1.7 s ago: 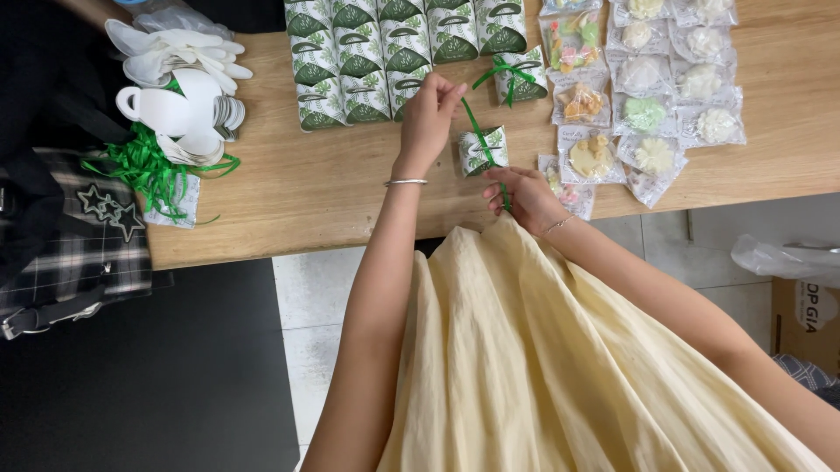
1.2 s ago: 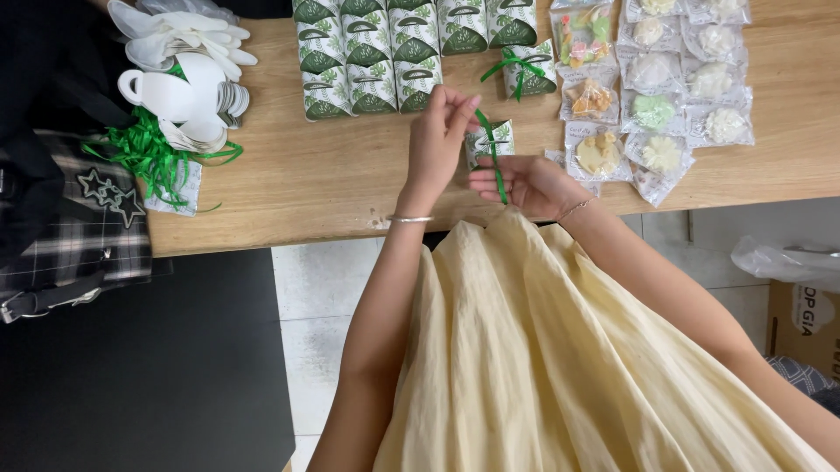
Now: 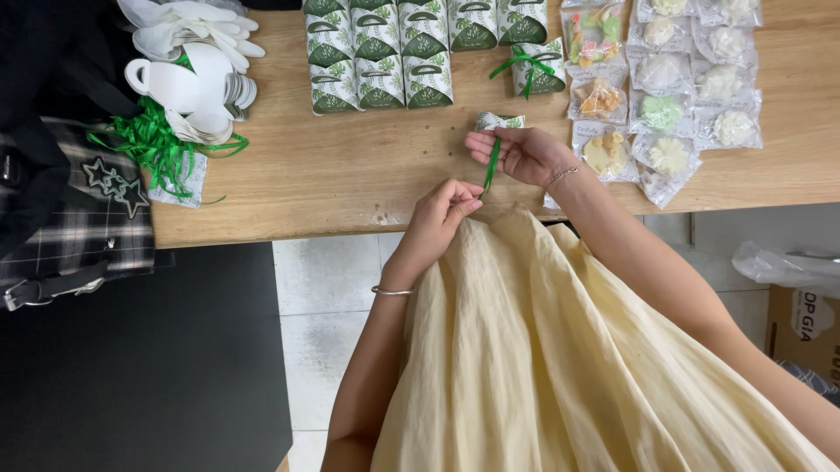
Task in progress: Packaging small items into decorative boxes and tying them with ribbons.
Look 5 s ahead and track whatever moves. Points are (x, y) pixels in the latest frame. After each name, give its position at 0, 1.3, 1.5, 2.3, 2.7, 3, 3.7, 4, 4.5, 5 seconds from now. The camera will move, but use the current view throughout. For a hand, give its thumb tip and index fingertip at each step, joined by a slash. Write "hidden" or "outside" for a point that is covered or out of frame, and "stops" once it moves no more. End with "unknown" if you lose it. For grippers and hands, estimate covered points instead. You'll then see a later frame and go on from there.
green and white leaf-patterned gift box: (499, 130) (490, 124) (490, 121) (488, 128) (487, 133) (486, 138) (479, 135) (479, 139) (484, 141) (487, 141)
green satin ribbon: (493, 157) (501, 174) (499, 154) (496, 160) (493, 160) (488, 161) (485, 172) (489, 172) (494, 164) (491, 148)
left hand: (478, 200)/(465, 201) (494, 130)/(510, 144) (494, 131)/(504, 139) (496, 149)/(492, 147) (486, 157)/(487, 155) (489, 164)/(484, 158) (483, 160)/(478, 155) (489, 154)/(489, 148) (493, 152)/(486, 152) (480, 139)/(471, 142)
right hand: (499, 127)/(480, 130) (493, 148)/(500, 138) (493, 163)/(502, 137) (506, 175)/(508, 171) (513, 162)/(514, 158) (497, 154)/(498, 164) (493, 155)/(496, 143) (494, 153)/(496, 142) (502, 147)/(501, 135) (506, 157)/(506, 131)

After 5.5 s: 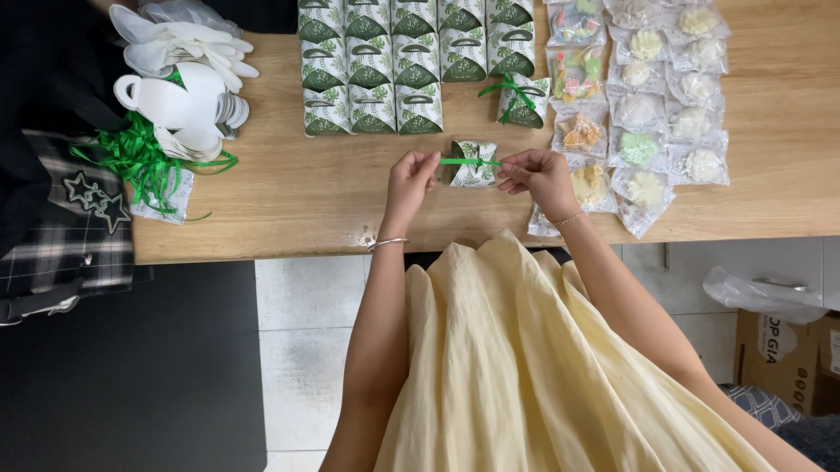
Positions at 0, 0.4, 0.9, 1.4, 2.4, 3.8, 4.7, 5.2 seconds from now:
green satin ribbon: (475, 163) (475, 172) (466, 168) (465, 179) (471, 178) (472, 161) (465, 174) (469, 169)
left hand: (437, 155)/(437, 162) (437, 174)/(437, 180) (422, 158)/(417, 166) (471, 174)/(462, 167) (477, 176)/(478, 169) (469, 169)/(456, 161) (472, 169)/(468, 167) (466, 168)/(463, 168)
right hand: (507, 166)/(503, 164) (506, 179)/(504, 179) (504, 171)/(503, 170) (480, 182)/(490, 170) (484, 174)/(481, 169) (481, 164)/(479, 159) (475, 178)/(483, 154) (483, 168)/(475, 163)

